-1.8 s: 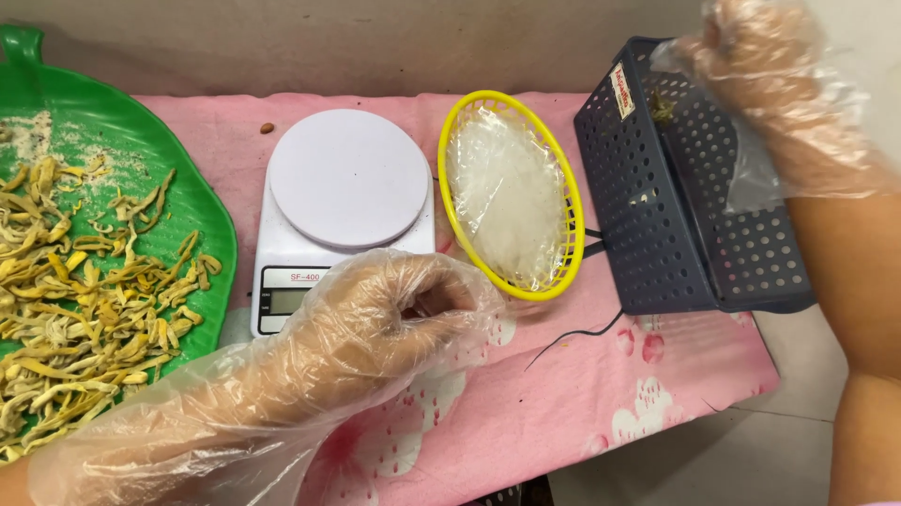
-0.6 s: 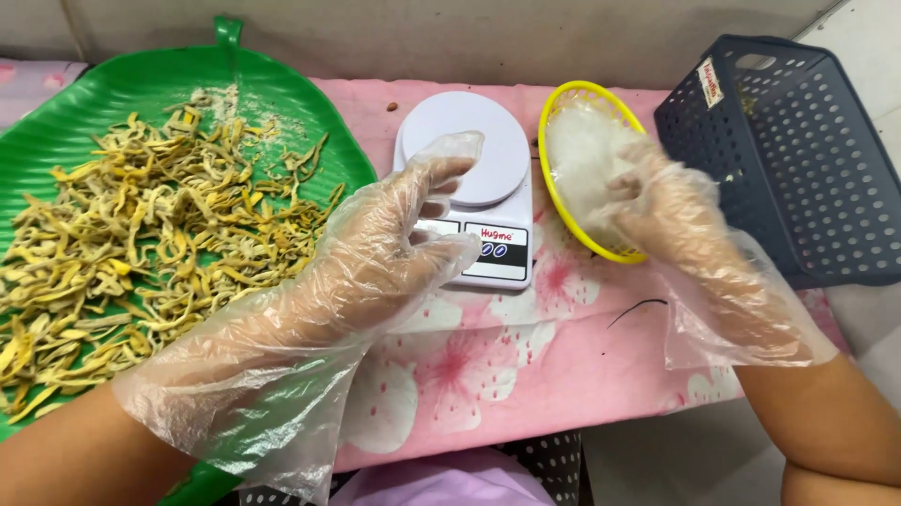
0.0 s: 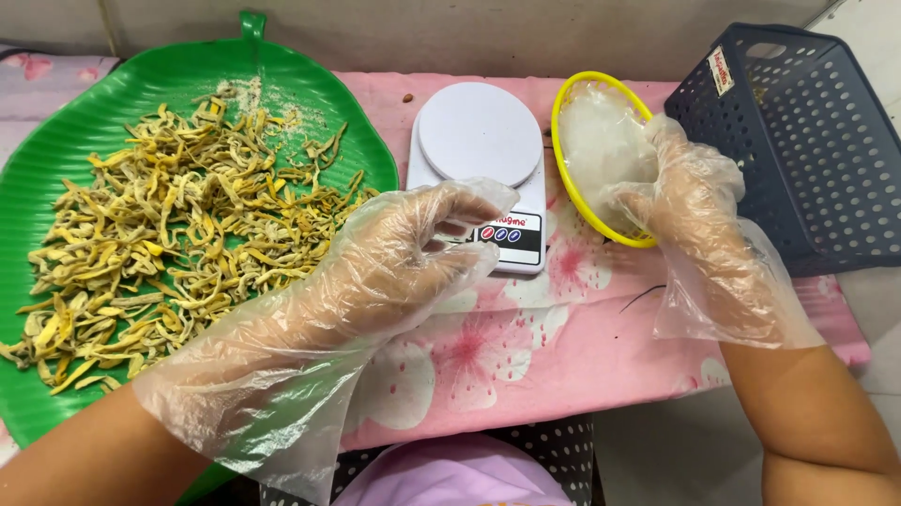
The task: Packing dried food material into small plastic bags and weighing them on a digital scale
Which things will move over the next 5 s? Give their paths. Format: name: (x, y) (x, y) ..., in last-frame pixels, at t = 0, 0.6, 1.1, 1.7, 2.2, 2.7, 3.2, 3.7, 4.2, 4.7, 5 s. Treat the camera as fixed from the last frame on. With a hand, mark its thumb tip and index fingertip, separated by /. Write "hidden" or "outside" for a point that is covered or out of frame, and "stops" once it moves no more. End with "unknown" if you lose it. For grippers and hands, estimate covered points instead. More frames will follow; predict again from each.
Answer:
small clear plastic bag: (614, 152) (587, 117) (328, 146) (280, 172) (237, 157) (237, 154) (256, 165) (267, 178) (261, 181) (274, 184) (281, 188)
pinch of dried yellow strips: hidden hidden hidden hidden hidden hidden hidden (302, 129) (301, 152) (303, 124) (306, 99)
left hand: (472, 251)/(495, 220) (462, 232)/(443, 135) (336, 195)/(302, 124) (272, 196)/(251, 148) (212, 152)/(183, 131) (213, 160)/(191, 132) (231, 181)/(204, 148) (253, 191)/(227, 156) (244, 189)/(221, 156) (256, 187)/(230, 157) (261, 193)/(244, 165)
right hand: (616, 195)/(660, 129) (628, 113)/(629, 111) (328, 134)/(345, 155) (301, 165)/(348, 201) (310, 218)/(287, 178) (311, 240)/(302, 201) (324, 185)/(320, 181) (327, 119)/(335, 117) (323, 146)/(336, 104) (331, 117)/(357, 85) (339, 108)/(361, 80)

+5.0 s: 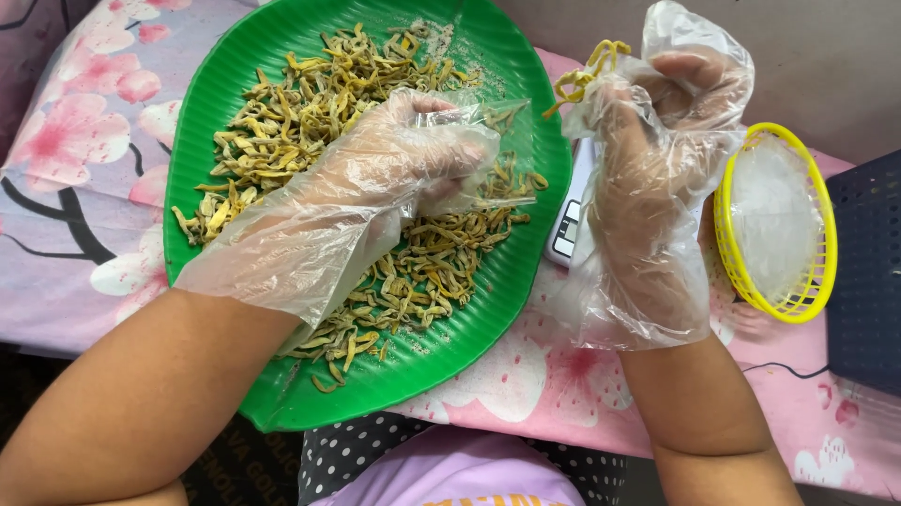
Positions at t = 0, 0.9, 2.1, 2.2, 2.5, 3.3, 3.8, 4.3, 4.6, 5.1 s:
small clear plastic bag: (490, 152) (482, 128) (473, 108) (475, 107) (491, 130) (491, 140) (499, 150) (494, 154) (486, 149) (484, 149)
pinch of dried yellow strips: (586, 74) (531, 104) (477, 100) (479, 100) (491, 128) (491, 138) (499, 150) (494, 157) (481, 155) (479, 152)
left hand: (479, 152)/(455, 116) (480, 135)/(449, 93) (455, 71)/(439, 79) (453, 72)/(439, 82) (476, 95)/(452, 100) (480, 105)/(455, 112) (489, 114)/(465, 126) (488, 117)/(462, 129) (477, 109)/(456, 118) (473, 108)/(457, 114)
right hand: (613, 95)/(667, 75) (555, 112)/(602, 100) (535, 135)/(553, 89) (535, 134)/(569, 63) (553, 103)/(582, 115) (555, 126)/(591, 103) (600, 134)/(583, 151) (541, 142)/(552, 149) (511, 156)/(525, 158) (542, 152)/(559, 142)

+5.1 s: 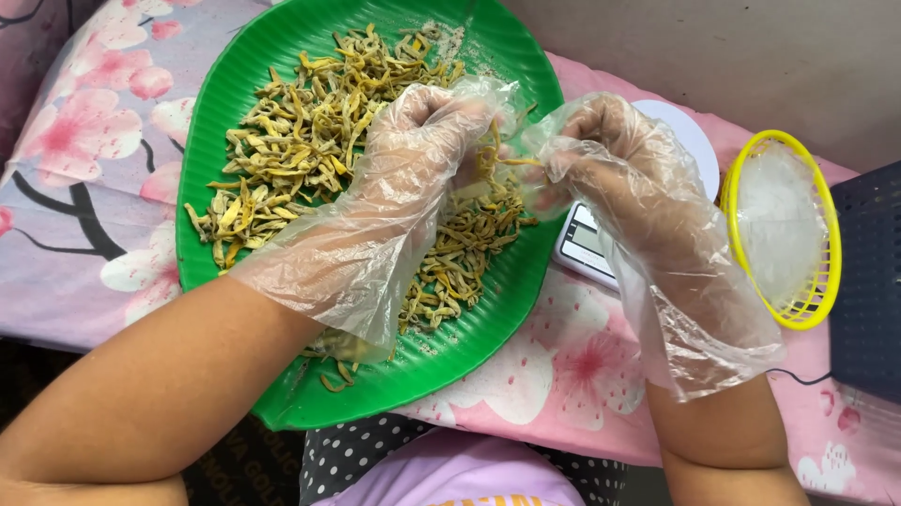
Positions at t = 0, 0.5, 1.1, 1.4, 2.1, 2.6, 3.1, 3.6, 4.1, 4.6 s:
small clear plastic bag: (496, 152) (495, 154) (490, 152) (495, 148) (475, 174) (428, 156) (450, 165) (460, 172) (463, 170) (441, 181)
pinch of dried yellow strips: hidden hidden hidden hidden hidden hidden (542, 138) (519, 135) (473, 148) hidden
left hand: (485, 111)/(469, 117) (488, 121)/(465, 130) (473, 96)/(452, 117) (488, 104)/(476, 97) (487, 191)/(482, 159) (422, 175)/(400, 160) (431, 174)/(420, 156) (437, 176)/(429, 164) (446, 179)/(445, 176) (426, 154)/(484, 139)
right hand: (554, 156)/(571, 146) (560, 151)/(596, 131) (542, 156)/(578, 130) (527, 166)/(562, 132) (532, 202)/(503, 134) (504, 227)/(506, 206) (559, 147)/(568, 137) (538, 151)/(551, 140) (505, 151)/(518, 158) (489, 215)/(445, 187)

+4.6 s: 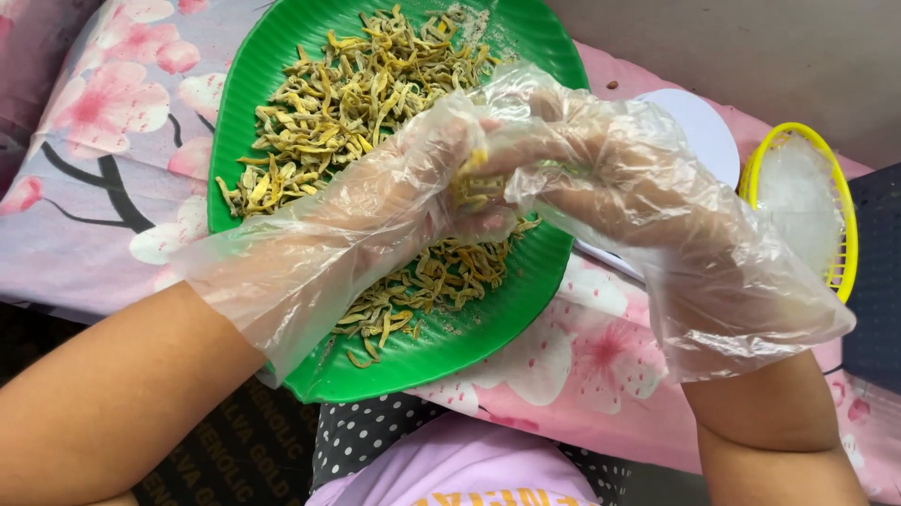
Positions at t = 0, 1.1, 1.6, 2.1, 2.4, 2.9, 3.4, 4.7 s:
small clear plastic bag: (481, 155) (429, 64) (448, 66) (464, 81) (481, 86) (484, 87) (494, 116) (583, 161)
pinch of long dried yellow strips: hidden hidden hidden hidden (558, 52) (542, 48) (505, 84) (620, 166)
left hand: (472, 125)/(520, 117) (411, 73)/(401, 75) (400, 83)/(402, 79) (423, 93)/(426, 94) (432, 103)/(433, 106) (430, 100)/(444, 90) (459, 118)/(468, 115) (592, 181)/(576, 165)
right hand: (535, 186)/(485, 161) (464, 86)/(479, 79) (528, 91)/(530, 86) (525, 107)/(508, 104) (606, 39)/(598, 42) (591, 31)/(597, 61) (546, 61)/(561, 50) (682, 122)/(684, 86)

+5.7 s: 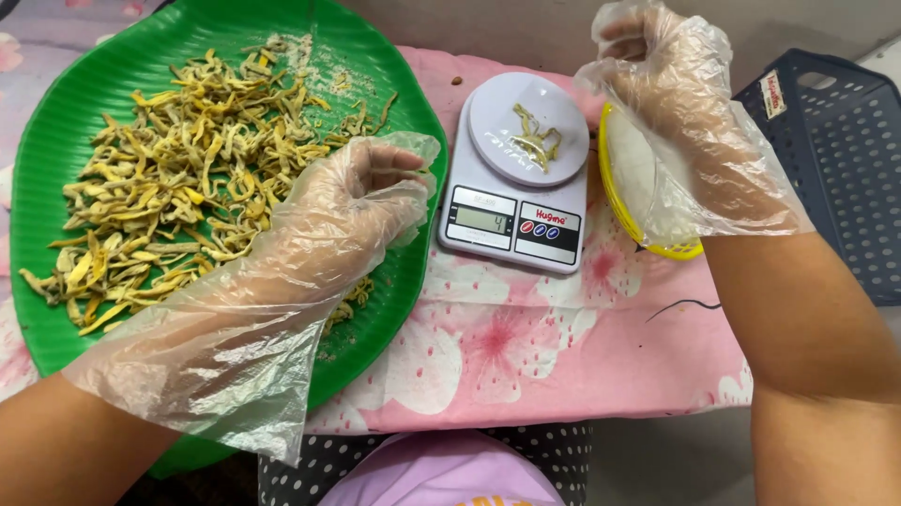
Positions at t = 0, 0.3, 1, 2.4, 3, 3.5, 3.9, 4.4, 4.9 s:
small clear plastic bag: (529, 138) (529, 138) (534, 140) (332, 156) (208, 161) (294, 185) (296, 185) (318, 206) (324, 209)
left hand: (421, 197)/(422, 168) (467, 162)/(476, 150) (510, 194)/(513, 149) (352, 188)/(330, 178) (222, 203)/(214, 192) (287, 227)/(270, 218) (291, 225)/(283, 211) (318, 249)/(296, 242) (318, 259)/(312, 241)
right hand: (589, 79)/(598, 40) (619, 76)/(610, 62) (574, 112)/(588, 124) (440, 85)/(449, 105) (381, 198)/(385, 180) (400, 171)/(390, 166) (399, 173)/(387, 153) (400, 178)/(420, 168) (364, 149)/(367, 143)

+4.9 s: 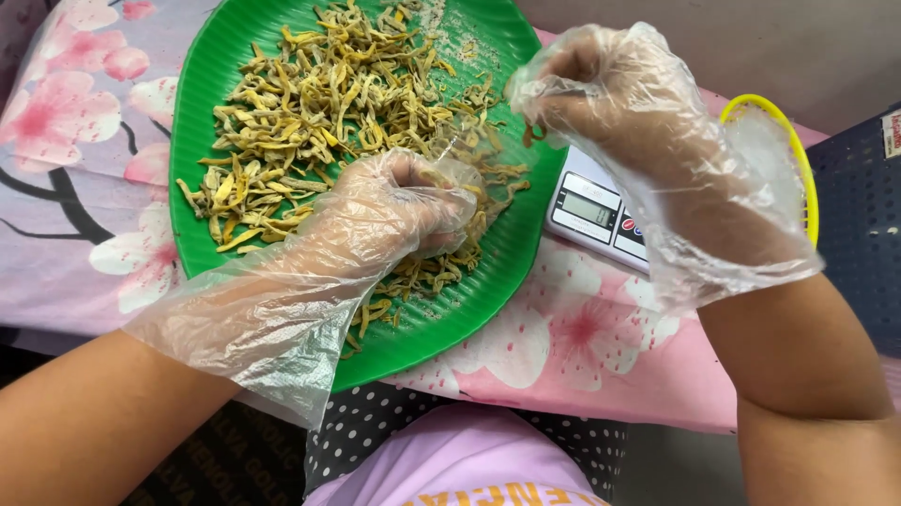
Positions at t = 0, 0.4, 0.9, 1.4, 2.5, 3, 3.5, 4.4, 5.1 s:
small clear plastic bag: (465, 171) (465, 166) (483, 180) (485, 173) (670, 121) (674, 134) (674, 134) (694, 141) (679, 151)
small dried strip piece: (531, 134) (532, 122) (513, 128) (499, 141) hidden hidden hidden hidden hidden
left hand: (462, 219)/(455, 200) (460, 228)/(454, 196) (470, 223)/(470, 181) (482, 222)/(480, 196) (533, 215)/(529, 191) (569, 203)/(571, 188) (618, 154)/(649, 135) (646, 171)/(639, 131) (645, 166)/(650, 103)
right hand: (530, 117)/(534, 112) (548, 121)/(553, 90) (533, 126)/(544, 115) (530, 144)/(527, 135) (730, 102)/(722, 91) (741, 81)/(740, 80) (754, 82)/(749, 88) (709, 93)/(714, 93) (721, 120)/(722, 79)

